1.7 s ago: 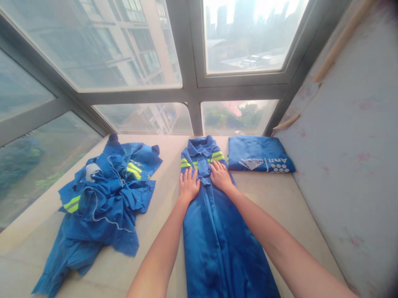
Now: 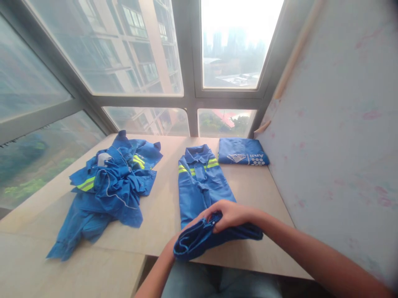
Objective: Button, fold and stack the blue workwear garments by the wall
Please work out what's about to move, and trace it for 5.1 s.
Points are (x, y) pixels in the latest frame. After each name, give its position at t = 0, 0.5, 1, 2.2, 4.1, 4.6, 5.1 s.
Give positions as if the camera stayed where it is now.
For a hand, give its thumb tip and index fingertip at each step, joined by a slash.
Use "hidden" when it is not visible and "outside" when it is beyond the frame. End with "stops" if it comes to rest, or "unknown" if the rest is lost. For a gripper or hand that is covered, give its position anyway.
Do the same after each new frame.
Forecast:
blue work jacket with white logo: (208, 203) (208, 193) (208, 195) (205, 191) (203, 187) (206, 191) (215, 220)
right hand: (214, 229)/(205, 220) (231, 173)/(229, 179) (229, 193)/(228, 184) (208, 207)/(203, 194) (210, 167)/(207, 162) (221, 185)/(220, 179) (239, 214)/(243, 205)

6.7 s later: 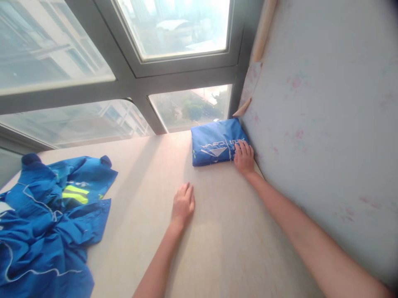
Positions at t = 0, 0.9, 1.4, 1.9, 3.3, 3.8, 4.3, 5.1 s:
blue work jacket with worn patch: (37, 236) (37, 236) (37, 236) (37, 236) (42, 237) (9, 237) (147, 208) (182, 236)
right hand: (237, 156)/(234, 146) (214, 204)/(203, 201) (215, 203)/(204, 200) (216, 201)/(205, 197) (221, 193)/(214, 187) stops

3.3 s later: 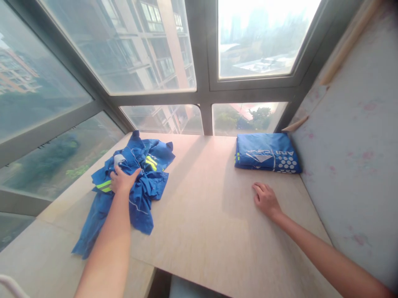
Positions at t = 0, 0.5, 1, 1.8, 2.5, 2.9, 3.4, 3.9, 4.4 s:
blue work jacket with worn patch: (129, 180) (121, 172) (200, 181) (214, 221) (213, 219) (210, 230) (212, 227) (208, 232) (195, 242)
left hand: (140, 168)/(114, 168) (105, 165)/(99, 164) (158, 186)/(155, 183) (215, 240)/(220, 222) (217, 242)/(219, 220) (182, 236)/(182, 221) (182, 209)/(181, 200) (172, 209)/(175, 205) (148, 221)/(159, 210)
right hand: (258, 195)/(251, 188) (258, 194)/(251, 188) (257, 194)/(251, 188) (258, 194)/(254, 186) (255, 203)/(248, 197) (277, 205)/(266, 199) (266, 191)/(261, 188) (266, 202)/(264, 202) (245, 199)/(234, 185)

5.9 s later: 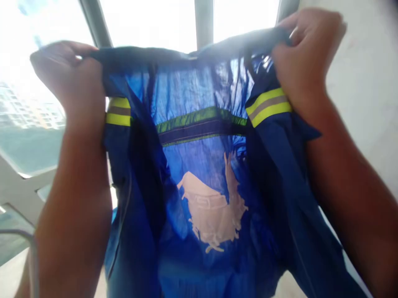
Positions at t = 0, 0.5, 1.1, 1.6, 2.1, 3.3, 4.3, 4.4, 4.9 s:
blue work jacket with worn patch: hidden (209, 223) (208, 226) (208, 226) (210, 226) (213, 224) (212, 226) (213, 226) (218, 230)

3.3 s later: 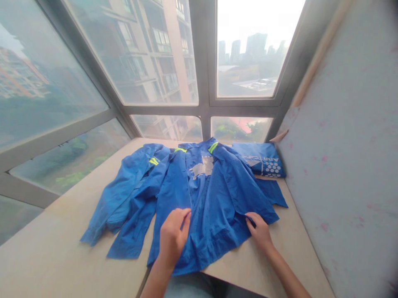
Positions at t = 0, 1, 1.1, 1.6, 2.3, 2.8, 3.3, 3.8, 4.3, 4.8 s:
left hand: (190, 217)/(192, 214) (210, 253)/(214, 251) (210, 251)/(215, 249) (217, 265)/(222, 267) (211, 233)/(215, 226) (215, 260)/(217, 257) (218, 271)/(221, 270) (214, 271)/(215, 264) (209, 268)/(213, 261) (212, 261)/(215, 260)
right hand: (248, 219)/(244, 216) (227, 234)/(222, 234) (228, 235)/(223, 235) (238, 264)/(227, 258) (218, 233)/(217, 228) (231, 258)/(226, 250) (231, 263)/(227, 263) (230, 264)/(227, 264) (230, 249)/(229, 253) (233, 242)/(232, 245)

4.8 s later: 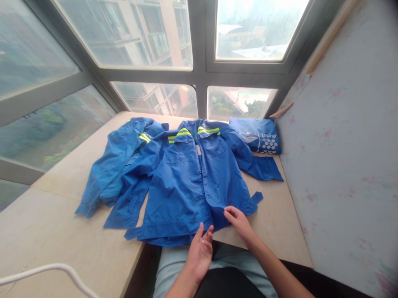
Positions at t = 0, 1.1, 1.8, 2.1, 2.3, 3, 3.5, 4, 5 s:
left hand: (204, 227)/(206, 226) (210, 218)/(211, 227) (211, 217)/(212, 223) (209, 218)/(211, 225) (210, 219)/(211, 225) (209, 218)/(211, 224) (210, 221)/(209, 225) (211, 221)/(211, 225) (223, 248)/(227, 254)
right hand: (223, 211)/(222, 214) (215, 215)/(212, 217) (214, 218)/(212, 223) (214, 219)/(213, 224) (214, 219)/(213, 223) (214, 220)/(212, 223) (214, 222)/(212, 227) (214, 219)/(214, 224) (219, 212)/(220, 216)

